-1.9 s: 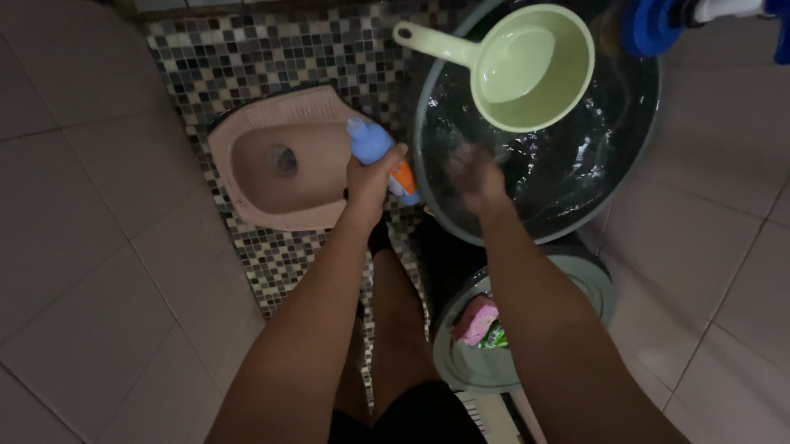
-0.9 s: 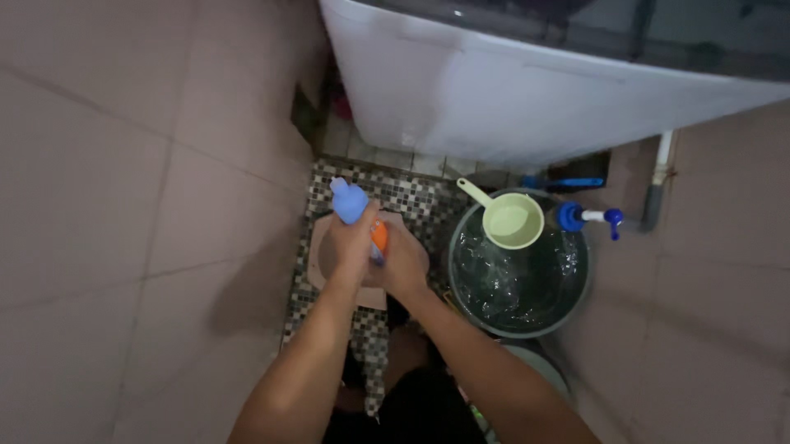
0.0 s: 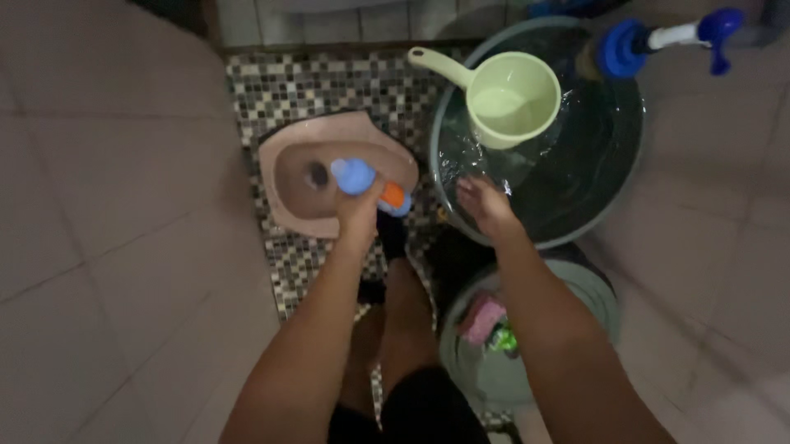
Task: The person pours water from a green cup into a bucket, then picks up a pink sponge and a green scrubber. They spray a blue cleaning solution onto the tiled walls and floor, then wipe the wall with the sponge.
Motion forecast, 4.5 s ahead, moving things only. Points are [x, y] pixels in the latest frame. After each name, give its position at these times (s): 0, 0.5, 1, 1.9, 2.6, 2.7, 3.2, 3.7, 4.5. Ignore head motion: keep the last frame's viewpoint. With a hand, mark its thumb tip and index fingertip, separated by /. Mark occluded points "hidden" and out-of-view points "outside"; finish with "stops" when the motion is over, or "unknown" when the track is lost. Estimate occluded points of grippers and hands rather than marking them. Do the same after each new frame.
blue cleaner bottle with orange label: [374, 187] [374, 192] [343, 184] outside hidden hidden hidden hidden hidden
left hand: [381, 175]/[370, 169] [386, 174]/[384, 176] [359, 220]/[345, 196] outside unknown
right hand: [473, 180]/[469, 176] [398, 190]/[395, 185] [338, 226]/[359, 191] outside unknown

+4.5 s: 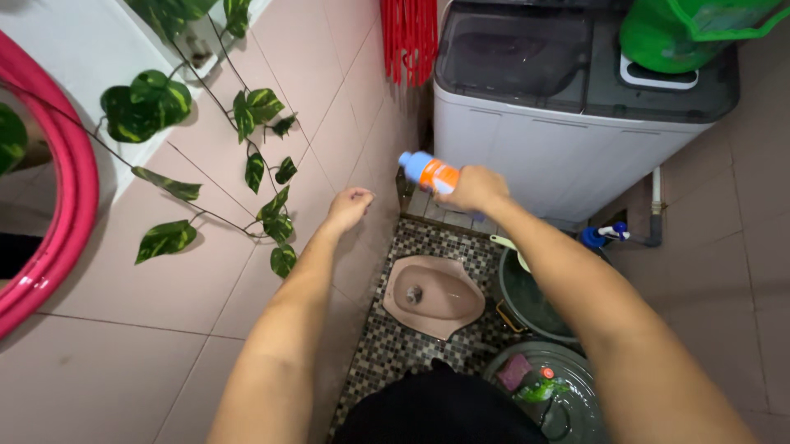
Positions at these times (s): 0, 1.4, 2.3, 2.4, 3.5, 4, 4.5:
blue cleaner bottle with orange label: [444, 183] [470, 203] [463, 246] [463, 249] [473, 250] [467, 258] [463, 271]
left hand: [371, 196]/[371, 197] [380, 219]/[378, 220] [386, 247]/[386, 249] [387, 248]/[387, 249] [386, 268]/[388, 272] [387, 278]/[388, 281] [385, 285]/[384, 287]
right hand: [437, 202]/[464, 188] [461, 222]/[492, 211] [456, 263]/[485, 249] [456, 265]/[484, 251] [459, 264]/[487, 258] [457, 273]/[484, 265] [453, 286]/[478, 276]

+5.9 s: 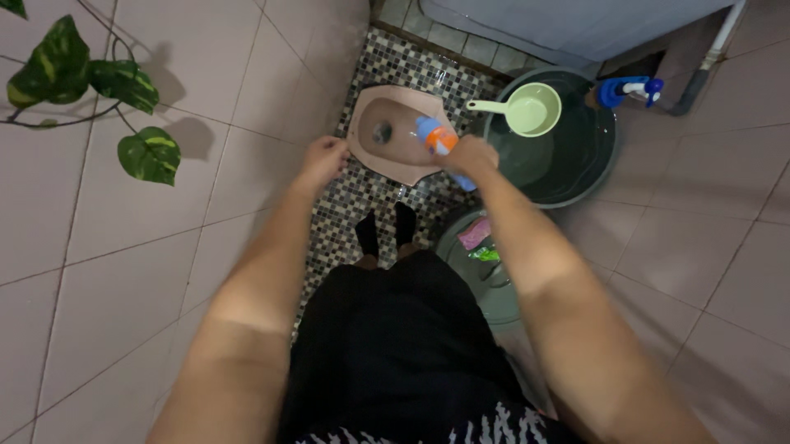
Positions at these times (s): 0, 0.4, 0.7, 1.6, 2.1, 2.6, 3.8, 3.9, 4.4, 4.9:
blue cleaner bottle with orange label: [446, 148] [460, 133] [455, 143] [453, 145] [478, 131] [527, 210] outside outside outside hidden
left hand: [345, 143]/[346, 146] [340, 145]/[342, 148] [339, 144]/[342, 147] [332, 147]/[336, 150] [312, 153]/[315, 153] [283, 176]/[288, 169] outside outside outside outside
right hand: [428, 162]/[462, 151] [443, 146]/[476, 138] [440, 157]/[470, 147] [439, 161]/[475, 152] [454, 158]/[500, 146] [477, 257]/[571, 221] outside outside outside outside

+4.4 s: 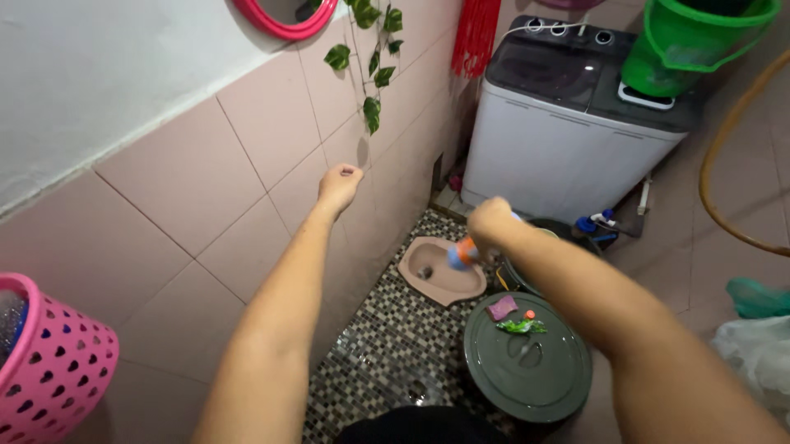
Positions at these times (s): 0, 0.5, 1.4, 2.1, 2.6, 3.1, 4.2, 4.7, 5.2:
blue cleaner bottle with orange label: [481, 241] [488, 134] [465, 146] [474, 191] [461, 221] [451, 240] [468, 243] [459, 248] [447, 259]
left hand: [360, 172]/[358, 173] [361, 174]/[358, 175] [354, 163]/[351, 164] [345, 177]/[342, 177] [351, 186]/[347, 186] [354, 207]/[352, 208] [362, 229]/[358, 230] [369, 240]/[365, 242] [370, 246]/[367, 247]
right hand: [489, 252]/[487, 230] [476, 158]/[506, 140] [453, 162]/[486, 151] [460, 207]/[489, 199] [449, 234]/[477, 227] [443, 253]/[470, 243] [456, 253]/[484, 247] [451, 257]/[476, 250] [440, 267]/[465, 260]

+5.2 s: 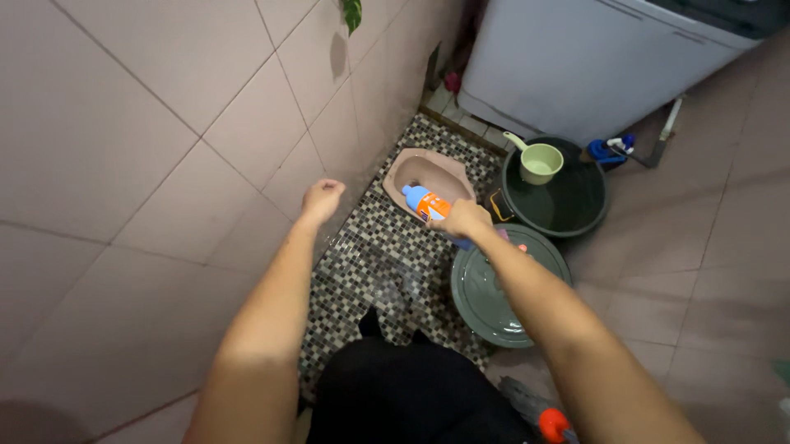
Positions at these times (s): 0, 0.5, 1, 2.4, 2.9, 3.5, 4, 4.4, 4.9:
blue cleaner bottle with orange label: [438, 213] [451, 193] [455, 182] [449, 191] [444, 208] [443, 188] [442, 176] [397, 185] [384, 243]
left hand: [341, 186]/[338, 186] [347, 182]/[343, 183] [349, 188]/[345, 188] [347, 191]/[345, 192] [347, 194]/[344, 195] [352, 198]/[351, 201] [370, 183]/[369, 189] [419, 169]/[395, 172] [406, 233]/[385, 227]
right hand: [429, 226]/[460, 214] [439, 206]/[468, 200] [443, 193]/[471, 188] [438, 200]/[462, 192] [433, 218]/[456, 205] [434, 198]/[459, 194] [433, 189]/[448, 185] [391, 203]/[411, 173] [380, 276]/[377, 248]

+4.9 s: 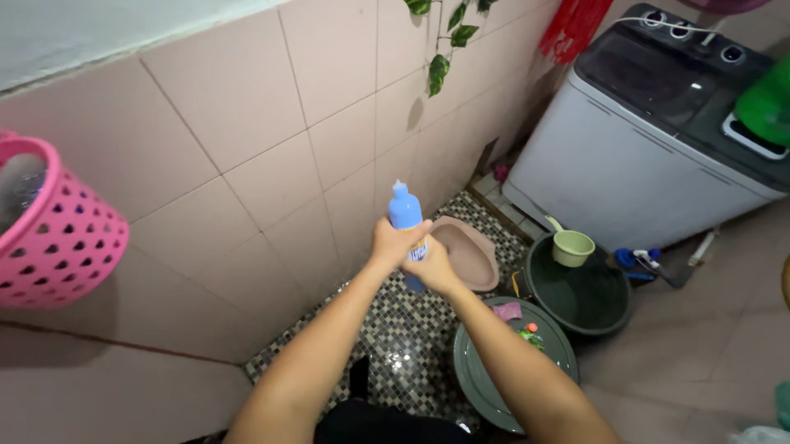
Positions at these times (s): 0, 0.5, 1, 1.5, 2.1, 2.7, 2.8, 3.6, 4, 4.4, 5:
blue cleaner bottle with orange label: [410, 236] [471, 236] [512, 105] [488, 103] [459, 113] [301, 156] [274, 176] [500, 143] [360, 193] [475, 163] [293, 264]
left hand: [429, 227]/[413, 226] [346, 203]/[333, 194] [315, 135]/[303, 122] [301, 143]/[290, 130] [293, 158]/[281, 147] [262, 177]/[251, 182] [265, 179]/[254, 186] [263, 198]/[256, 200] [267, 201]/[261, 204] [262, 213]/[256, 216] [269, 235]/[263, 244]
right hand: [400, 261]/[403, 241] [464, 257]/[475, 239] [481, 116]/[533, 111] [456, 122]/[509, 117] [423, 137]/[480, 126] [284, 193]/[343, 165] [265, 209]/[327, 179] [471, 152]/[521, 149] [348, 215]/[396, 196] [451, 174]/[498, 170] [278, 290]/[322, 265]

